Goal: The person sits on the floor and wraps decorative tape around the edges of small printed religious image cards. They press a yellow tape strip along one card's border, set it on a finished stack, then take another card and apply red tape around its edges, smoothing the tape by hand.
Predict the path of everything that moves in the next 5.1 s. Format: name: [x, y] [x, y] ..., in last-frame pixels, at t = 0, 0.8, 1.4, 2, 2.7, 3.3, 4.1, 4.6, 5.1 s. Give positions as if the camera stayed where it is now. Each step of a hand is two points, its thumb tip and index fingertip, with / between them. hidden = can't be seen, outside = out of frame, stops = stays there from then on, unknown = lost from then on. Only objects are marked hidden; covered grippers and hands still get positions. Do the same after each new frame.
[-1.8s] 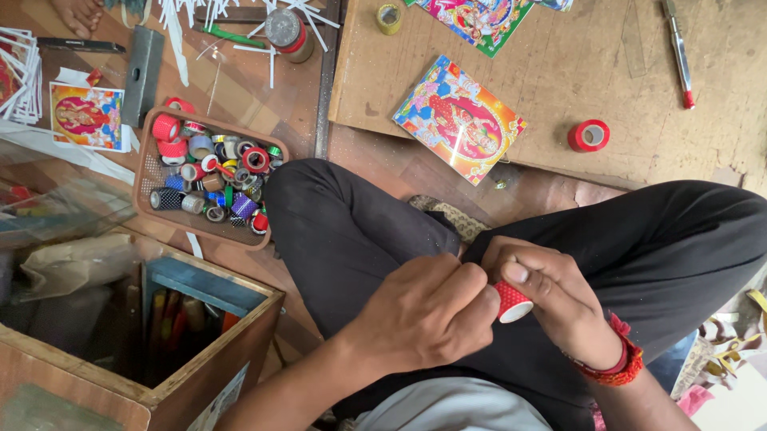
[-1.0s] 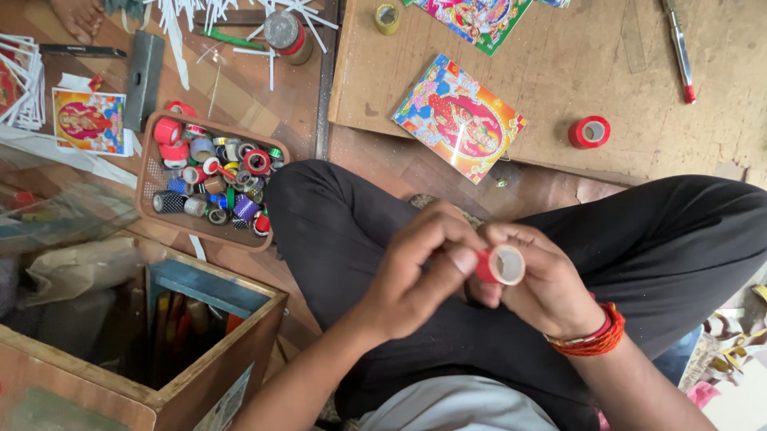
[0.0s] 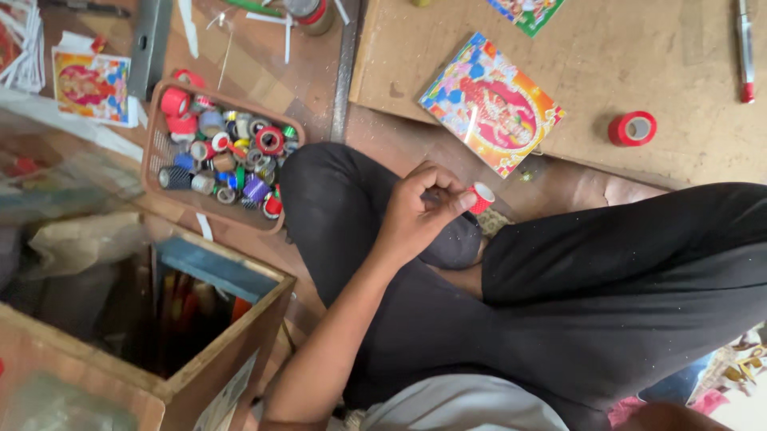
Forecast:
red polka-dot tape roll: [479, 199] [522, 205] [523, 199] [519, 196] [511, 189] [504, 184] stops
glass-covered orange goddess card: [493, 105] [493, 105] [493, 105] [493, 105] [493, 105] [487, 105] [489, 106] [493, 106] [492, 121]
left hand: [469, 197]/[458, 196] [423, 91]/[414, 94] [435, 89]/[425, 90] [436, 89]/[425, 91] [434, 90]/[422, 94] [425, 90]/[412, 93] [509, 150]/[488, 70] [440, 81]/[451, 52] [461, 121]/[457, 86]
right hand: [520, 417]/[549, 383] [523, 208]/[532, 191] [531, 201]/[537, 175] [534, 193]/[526, 165] [529, 200]/[525, 163] [512, 161]/[508, 113] [529, 166]/[522, 111] [531, 165]/[530, 113] [530, 170]/[531, 123]

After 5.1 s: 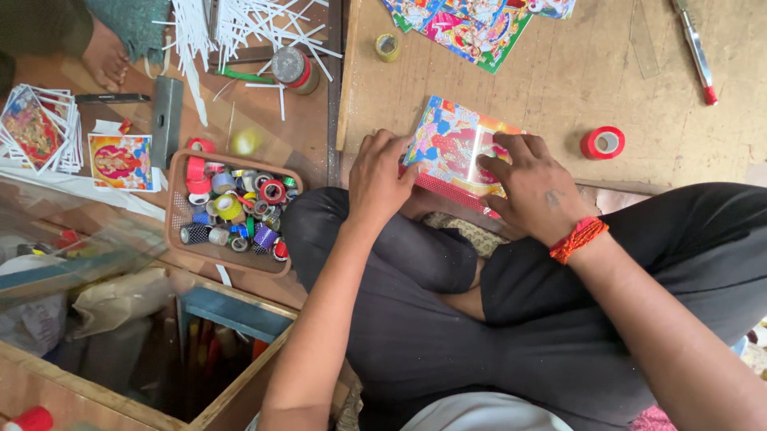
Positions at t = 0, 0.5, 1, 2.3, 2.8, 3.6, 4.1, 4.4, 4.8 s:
red polka-dot tape roll: [493, 213] [493, 213] [493, 213] [493, 213] [493, 213] [493, 213] [532, 212] [510, 160] [502, 232]
glass-covered orange goddess card: [465, 153] [456, 156] [446, 158] [437, 151] [434, 158] [451, 169] [462, 184] [476, 257] [519, 290]
left hand: [421, 165]/[412, 136] [403, 185]/[405, 147] [390, 181]/[392, 153] [372, 170]/[393, 151] [367, 187]/[375, 170] [385, 193]/[397, 168] [401, 229]/[395, 203] [420, 256]/[409, 234] [495, 265]/[481, 268]
right hand: [488, 201]/[482, 160] [464, 212]/[456, 167] [453, 216]/[440, 170] [393, 187]/[389, 139] [358, 177]/[347, 129] [421, 250]/[418, 230] [468, 208]/[475, 195] [484, 265]/[499, 257] [516, 325]/[534, 314]

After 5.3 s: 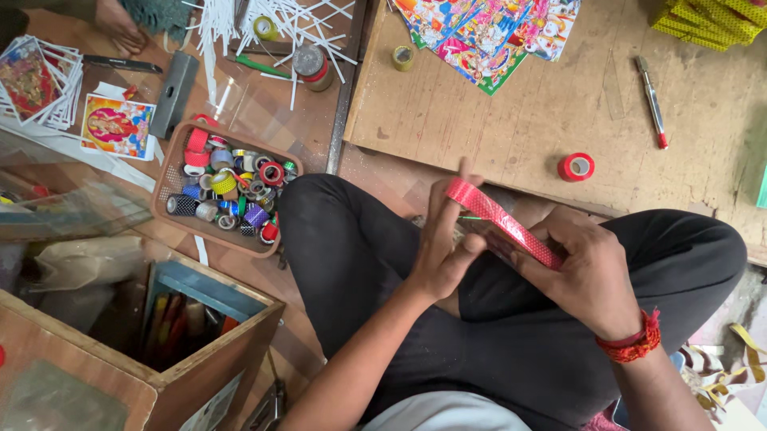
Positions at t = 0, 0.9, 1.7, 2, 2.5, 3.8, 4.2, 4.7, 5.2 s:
red polka-dot tape roll: [461, 193] [470, 192] [450, 186] [460, 186] [483, 193] [436, 142] [398, 158] [394, 162] [396, 167]
glass-covered orange goddess card: [518, 243] [549, 242] [532, 239] [545, 243] [567, 247] [479, 222] [468, 226] stops
left hand: [475, 238]/[461, 165] [517, 241]/[468, 163] [503, 232]/[445, 165] [509, 235]/[454, 164] [526, 240]/[478, 171] [460, 160]/[443, 121] [444, 175]/[398, 129] [441, 178]/[397, 135] [443, 180]/[397, 137]
right hand: [519, 258]/[532, 243] [513, 226]/[511, 198] [585, 262]/[596, 253] [624, 273]/[619, 261] [642, 275]/[663, 269] [471, 238]/[481, 218] [465, 237]/[473, 221] [457, 237]/[467, 219] [529, 196]/[516, 202]

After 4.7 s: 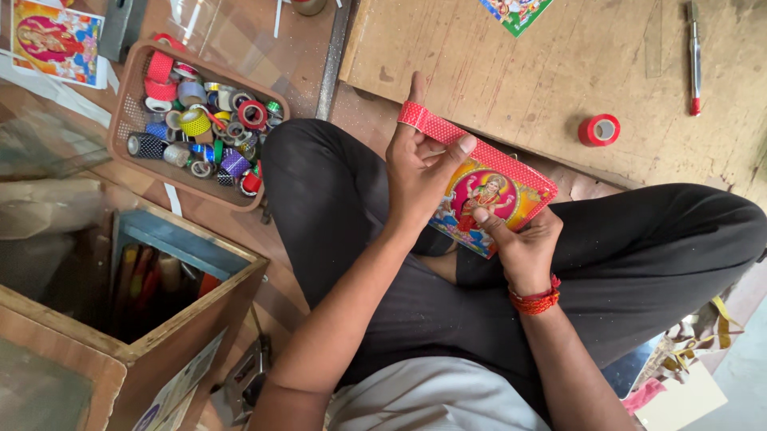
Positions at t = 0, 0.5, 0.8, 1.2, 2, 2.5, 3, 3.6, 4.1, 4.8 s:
red polka-dot tape roll: [413, 115] [417, 123] [407, 127] [394, 129] [368, 137] [403, 155] [414, 159] [415, 163] [454, 32] [439, 81]
glass-covered orange goddess card: [489, 199] [491, 200] [478, 204] [465, 207] [455, 201] [488, 218] [497, 224] [504, 223] [582, 92] [557, 105]
left hand: [470, 140]/[417, 79] [473, 143]/[417, 82] [463, 144]/[406, 83] [443, 144]/[393, 86] [434, 155]/[362, 98] [474, 176]/[401, 111] [485, 178]/[413, 113] [479, 180]/[406, 125] [547, 60]/outside [528, 88]/[428, 25]
right hand: [478, 210]/[491, 190] [570, 168]/[550, 174] [548, 195]/[535, 176] [490, 181]/[484, 136] [476, 194]/[491, 138] [501, 229]/[512, 182] [527, 232]/[505, 194] [628, 211]/[644, 187] [679, 41]/outside [697, 42]/[708, 18]

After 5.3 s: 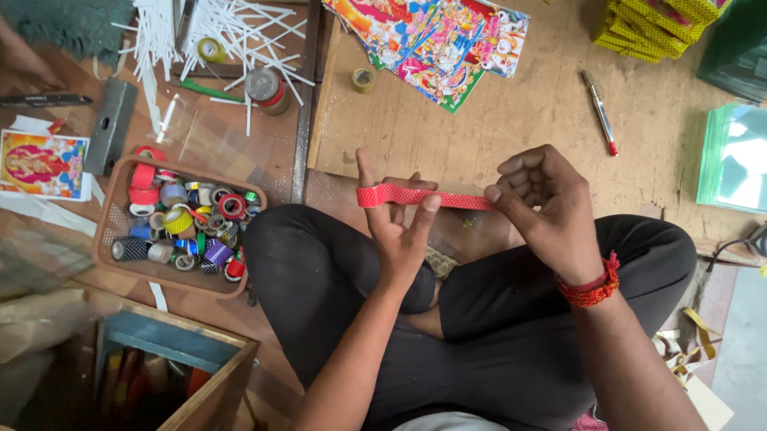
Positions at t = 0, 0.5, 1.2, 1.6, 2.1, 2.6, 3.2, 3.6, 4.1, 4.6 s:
red polka-dot tape roll: [370, 196] [362, 197] [362, 202] [366, 204] [364, 202] [365, 206] [361, 204] [361, 204] [358, 186] [366, 168]
glass-covered orange goddess card: [446, 201] [435, 204] [441, 203] [451, 204] [448, 203] [451, 205] [442, 205] [437, 204] [443, 191] [462, 170]
narrow clear strip: hidden hidden [482, 217] [485, 203] [480, 182] [475, 202] [450, 199] [444, 197] hidden hidden
left hand: [436, 195]/[360, 153] [428, 198]/[355, 154] [427, 199]/[355, 159] [430, 201]/[359, 161] [428, 202]/[359, 160] [429, 204]/[361, 162] [425, 204]/[357, 161] [424, 204]/[357, 162] [418, 184]/[354, 143] [427, 166]/[359, 130]
right hand: [490, 189]/[507, 171] [478, 189]/[499, 179] [483, 241]/[495, 189] [480, 228]/[498, 178] [476, 222]/[493, 173] [476, 219]/[491, 172] [455, 220]/[466, 176] [453, 208]/[454, 163] [512, 159]/[534, 116] [447, 186]/[443, 158]

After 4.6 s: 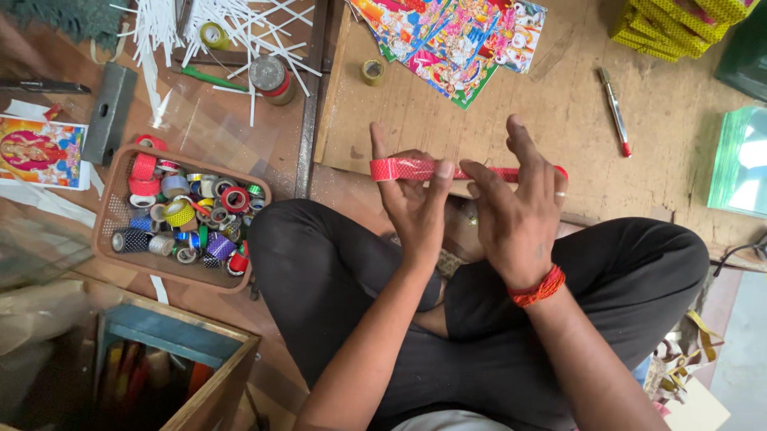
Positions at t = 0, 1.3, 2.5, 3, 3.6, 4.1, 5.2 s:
red polka-dot tape roll: [383, 170] [382, 180] [388, 184] [382, 202] [382, 200] [383, 199] [348, 180]
glass-covered orange goddess card: [485, 175] [481, 185] [488, 193] [484, 215] [475, 213] [477, 214] [434, 244]
left hand: [449, 170]/[377, 129] [444, 190]/[375, 138] [449, 197]/[380, 144] [445, 214]/[376, 157] [444, 215]/[378, 154] [443, 217]/[379, 155] [360, 181]/[347, 149]
right hand: [469, 191]/[466, 162] [497, 197]/[504, 178] [493, 203]/[501, 189] [490, 224]/[496, 204] [498, 224]/[489, 221] [491, 224]/[494, 207] [467, 259]/[482, 248]

